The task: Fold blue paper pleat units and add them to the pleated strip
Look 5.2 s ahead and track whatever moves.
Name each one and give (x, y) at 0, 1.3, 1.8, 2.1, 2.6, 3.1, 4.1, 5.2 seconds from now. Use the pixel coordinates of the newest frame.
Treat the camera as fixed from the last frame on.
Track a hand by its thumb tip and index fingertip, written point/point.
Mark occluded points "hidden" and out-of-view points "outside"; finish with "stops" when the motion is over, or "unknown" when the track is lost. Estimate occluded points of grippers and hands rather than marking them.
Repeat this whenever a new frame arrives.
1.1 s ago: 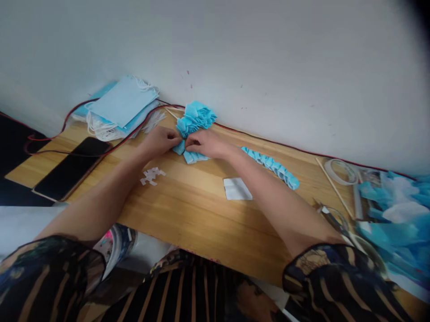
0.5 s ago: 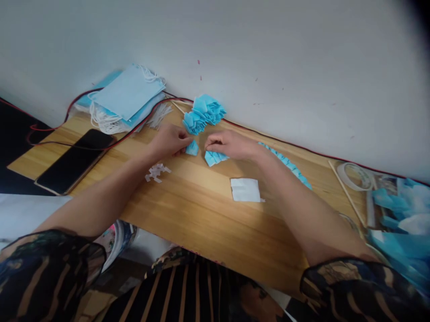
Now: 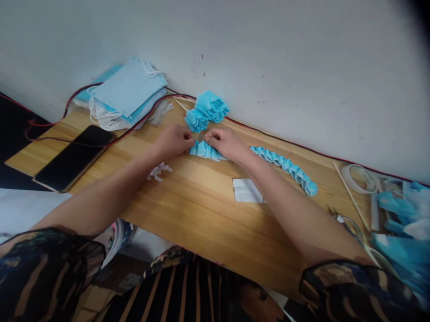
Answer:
blue pleated strip: (255, 151) (254, 152) (255, 152) (255, 152) (255, 153) (243, 153) (254, 155) (254, 155)
small blue and white paper square: (247, 191) (247, 191) (247, 191) (247, 191) (247, 191) (247, 191) (253, 192) (274, 192)
right hand: (204, 138)/(205, 144) (206, 140)/(202, 144) (206, 140)/(202, 145) (215, 139)/(199, 142) (205, 143)/(197, 152) (278, 158)/(264, 155) (279, 228)/(262, 220) (285, 193)/(283, 192)

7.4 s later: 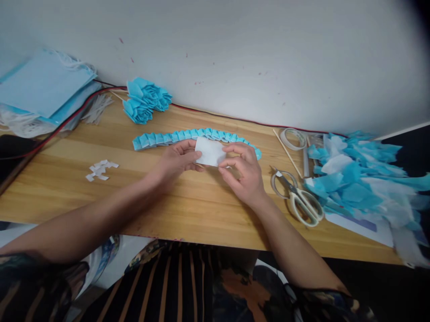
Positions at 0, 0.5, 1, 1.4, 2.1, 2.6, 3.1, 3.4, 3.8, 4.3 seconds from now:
small blue and white paper square: (210, 152) (214, 159) (208, 185) (214, 170) (211, 159) (204, 181) stops
left hand: (206, 153)/(205, 149) (208, 160)/(210, 153) (214, 184)/(222, 158) (209, 146)/(216, 143) (210, 153)/(208, 156) (214, 174)/(208, 180) (218, 179)/(207, 186) (221, 179)/(212, 188) (224, 186)/(210, 194) (221, 178)/(211, 189)
right hand: (221, 165)/(220, 168) (233, 162)/(229, 145) (211, 176)/(204, 155) (222, 164)/(216, 150) (219, 163)/(219, 148) (224, 162)/(218, 162) (216, 170)/(217, 176) (214, 169)/(218, 175) (220, 166)/(220, 175) (235, 152)/(229, 156)

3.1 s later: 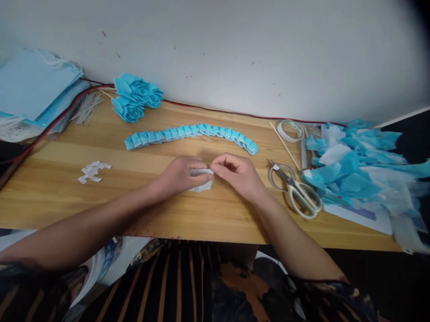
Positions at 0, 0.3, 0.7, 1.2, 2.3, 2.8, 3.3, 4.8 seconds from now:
small blue and white paper square: (202, 179) (202, 178) (202, 179) (203, 176) (199, 157) (203, 165) (197, 165) (196, 176)
left hand: (213, 175)/(202, 183) (215, 175)/(207, 185) (218, 182)/(205, 191) (215, 175)/(206, 185) (202, 158)/(209, 160) (205, 161)/(205, 168) (203, 163)/(211, 151) (206, 154)/(204, 159)
right hand: (210, 166)/(212, 172) (208, 165)/(213, 171) (213, 161)/(215, 171) (228, 147)/(223, 151) (215, 160)/(216, 163) (213, 165)/(206, 168) (212, 166)/(209, 172) (243, 136)/(229, 140)

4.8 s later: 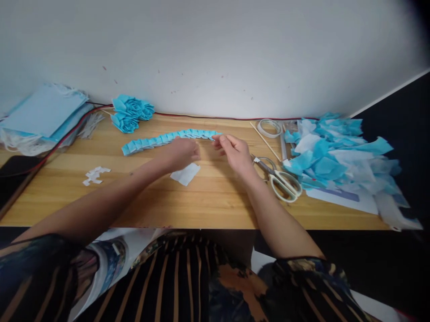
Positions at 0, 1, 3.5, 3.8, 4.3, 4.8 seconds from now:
small blue and white paper square: (185, 174) (185, 174) (185, 174) (171, 145) (172, 108) (180, 135)
left hand: (193, 154)/(193, 159) (81, 173)/(83, 172) unknown
right hand: (219, 134)/(211, 139) (174, 150)/(167, 153) (190, 151)/(192, 151) (182, 139)/(181, 140) (186, 102)/(177, 98) (184, 130)/(179, 123)

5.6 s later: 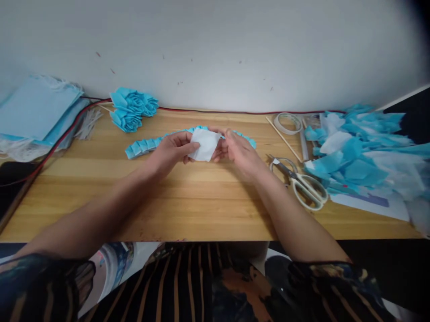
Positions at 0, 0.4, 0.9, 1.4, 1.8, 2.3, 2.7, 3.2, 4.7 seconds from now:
small blue and white paper square: (204, 145) (202, 143) (200, 156) (193, 142) (196, 142) (198, 141) (198, 143) (200, 144) (206, 157)
left hand: (204, 145)/(197, 149) (201, 146)/(196, 147) (203, 152)/(197, 151) (194, 139)/(193, 137) (198, 140)/(197, 138) (204, 148)/(201, 133) (200, 149)/(198, 133) (200, 150)/(201, 135) (198, 159)/(205, 159)
right hand: (225, 127)/(206, 132) (213, 147)/(210, 141) (211, 155)/(206, 143) (212, 154)/(203, 149) (208, 151)/(207, 153) (212, 147)/(212, 150) (211, 146)/(213, 149) (209, 148)/(208, 134) (285, 158)/(278, 153)

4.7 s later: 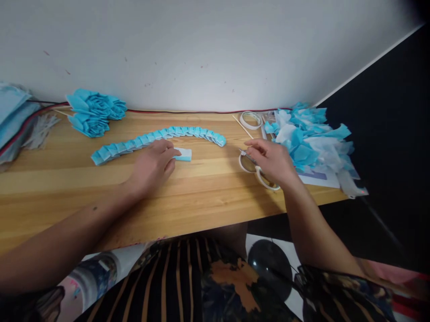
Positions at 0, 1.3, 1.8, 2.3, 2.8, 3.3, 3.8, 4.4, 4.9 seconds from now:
small blue and white paper square: (181, 155) (176, 149) (177, 141) (171, 141) (172, 142) (172, 142) (176, 143) (180, 147) (183, 152)
left hand: (173, 158)/(180, 157) (179, 157)/(179, 160) (181, 141)/(178, 149) (174, 141)/(173, 148) (176, 143)/(175, 148) (178, 145)/(176, 155) (182, 145)/(182, 154) (181, 153)/(178, 158) (182, 152)/(181, 158)
right hand: (249, 148)/(243, 145) (178, 153)/(184, 149) (189, 142)/(187, 131) (192, 147)/(181, 135) (181, 153)/(176, 155) (182, 150)/(183, 152) (184, 149)/(180, 139) (177, 157)/(178, 148) (184, 143)/(181, 140)

